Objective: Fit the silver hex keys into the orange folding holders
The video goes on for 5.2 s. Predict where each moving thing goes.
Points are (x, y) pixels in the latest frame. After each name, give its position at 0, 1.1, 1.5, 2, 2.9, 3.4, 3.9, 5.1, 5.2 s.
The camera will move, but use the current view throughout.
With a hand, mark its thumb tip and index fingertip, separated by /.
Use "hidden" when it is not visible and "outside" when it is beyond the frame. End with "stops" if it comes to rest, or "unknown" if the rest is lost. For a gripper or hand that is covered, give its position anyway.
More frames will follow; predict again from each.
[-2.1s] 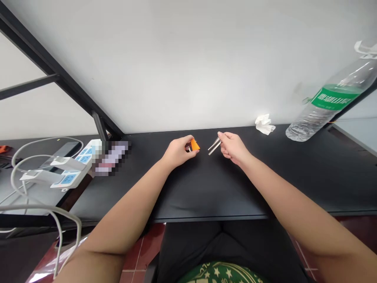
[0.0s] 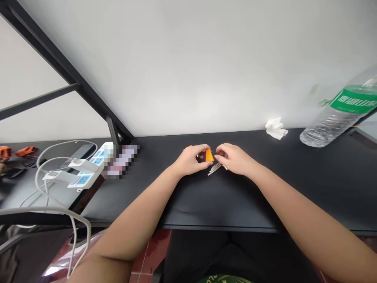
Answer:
left hand: (211, 163)/(211, 153) (207, 160)/(205, 150) (207, 159)/(205, 149) (207, 159)/(205, 150) (203, 159)/(204, 148) (204, 159)/(205, 147) (204, 159)/(202, 148) (207, 161)/(204, 151) (208, 162)/(207, 152)
right hand: (217, 157)/(216, 158) (223, 151)/(228, 158) (223, 153)/(225, 154) (221, 167)/(218, 166) (219, 165)/(220, 169) (219, 165)/(220, 168) (224, 158)/(222, 161) (220, 157)/(217, 161) (213, 160)/(214, 160)

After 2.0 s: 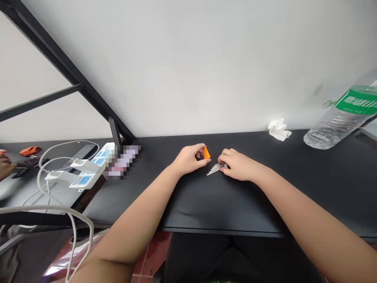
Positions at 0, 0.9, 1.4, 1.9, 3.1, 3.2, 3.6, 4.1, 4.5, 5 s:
right hand: (223, 169)/(220, 167) (221, 166)/(222, 171) (222, 167)/(222, 170) (227, 159)/(224, 163) (222, 159)/(219, 162) (216, 161)/(216, 162) (226, 163)/(225, 165) (228, 168)/(227, 168) (227, 155)/(223, 157) (225, 157)/(221, 158)

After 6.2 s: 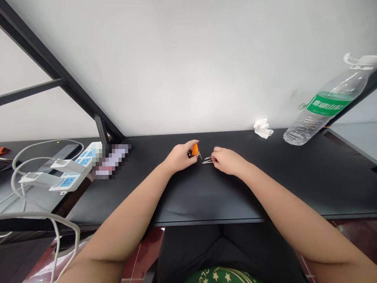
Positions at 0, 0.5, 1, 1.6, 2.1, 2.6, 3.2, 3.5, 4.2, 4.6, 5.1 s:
orange hex key holder: (195, 149) (194, 149) (198, 152) (204, 156) (199, 152) (198, 150) (198, 152) (204, 156) (198, 150) (200, 150) (204, 154)
left hand: (196, 157)/(199, 142) (195, 155)/(199, 143) (198, 157)/(202, 146) (202, 159)/(207, 150) (199, 157)/(203, 147) (198, 157)/(199, 145) (198, 158)/(199, 147) (202, 159)/(204, 150) (197, 154)/(199, 144) (198, 154)/(201, 144) (203, 156)/(207, 147)
right hand: (216, 161)/(216, 164) (217, 158)/(215, 158) (211, 153)/(213, 156) (204, 148)/(211, 152) (209, 153)/(211, 156) (218, 164)/(218, 164) (213, 158)/(214, 158) (204, 151)/(210, 153) (219, 164)/(218, 165) (216, 157)/(214, 155) (206, 150)/(212, 152)

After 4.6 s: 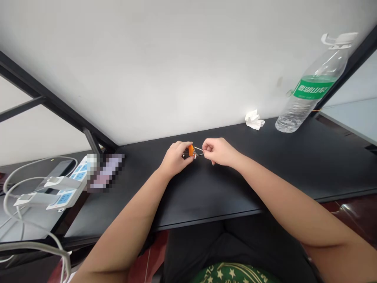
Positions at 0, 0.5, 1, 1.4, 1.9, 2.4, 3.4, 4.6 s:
bunch of silver hex keys: (201, 157) (199, 157) (197, 157) (192, 155) (193, 155) (194, 155) (195, 157) hidden
right hand: (207, 155)/(205, 154) (197, 150)/(203, 151) (194, 151)/(201, 153) (210, 154)/(209, 156) (210, 153)/(208, 157) (210, 154)/(209, 158) (203, 154)/(205, 153) (197, 152)/(206, 155)

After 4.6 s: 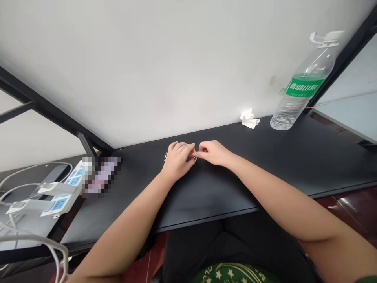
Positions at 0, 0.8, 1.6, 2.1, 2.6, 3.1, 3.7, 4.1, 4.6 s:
orange hex key holder: (192, 153) (189, 151) (190, 152) (190, 152) (193, 153) (192, 154) (190, 153) (199, 154) (210, 144)
bunch of silver hex keys: hidden (192, 155) (193, 156) (193, 156) (196, 157) (196, 157) (188, 155) (195, 155) (208, 148)
bunch of silver hex keys: (166, 157) (166, 157) (166, 157) (166, 157) (166, 157) (166, 157) (166, 157) (166, 157) (178, 155)
left hand: (192, 156)/(196, 146) (188, 157)/(191, 147) (189, 157)/(192, 147) (189, 158)/(193, 147) (194, 157)/(195, 147) (194, 157)/(195, 148) (192, 157)/(190, 146) (194, 159)/(195, 146) (177, 157)/(174, 151)
right hand: (193, 153)/(203, 156) (204, 156)/(204, 154) (204, 156)/(202, 154) (204, 156)/(203, 154) (192, 148)/(198, 149) (191, 151)/(198, 154) (191, 155)/(195, 154) (202, 155)/(203, 155) (210, 146)/(213, 147)

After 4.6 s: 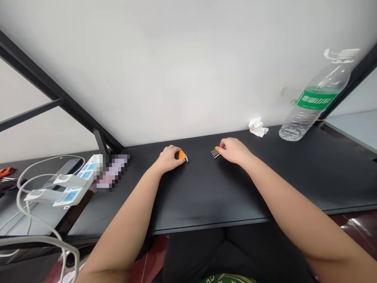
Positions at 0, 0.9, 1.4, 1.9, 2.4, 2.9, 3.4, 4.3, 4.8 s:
orange hex key holder: (181, 155) (196, 156) (197, 161) (192, 159) (190, 158) (191, 158) (191, 158) (192, 158) (194, 158)
bunch of silver hex keys: (186, 158) (201, 156) (201, 161) (201, 158) (205, 164) stops
left hand: (184, 160)/(182, 153) (199, 162)/(198, 155) (199, 167)/(200, 161) (194, 165)/(191, 162) (192, 164)/(187, 162) (193, 164)/(189, 162) (194, 164)/(190, 161) (194, 165)/(191, 161) (197, 165)/(197, 154)
right hand: (217, 151)/(221, 153) (197, 159)/(202, 163) (199, 163)/(205, 168) (200, 155)/(207, 162) (209, 160)/(217, 165) (215, 154)/(226, 166) (218, 155)/(220, 157) (218, 157)/(218, 162) (206, 163)/(206, 163)

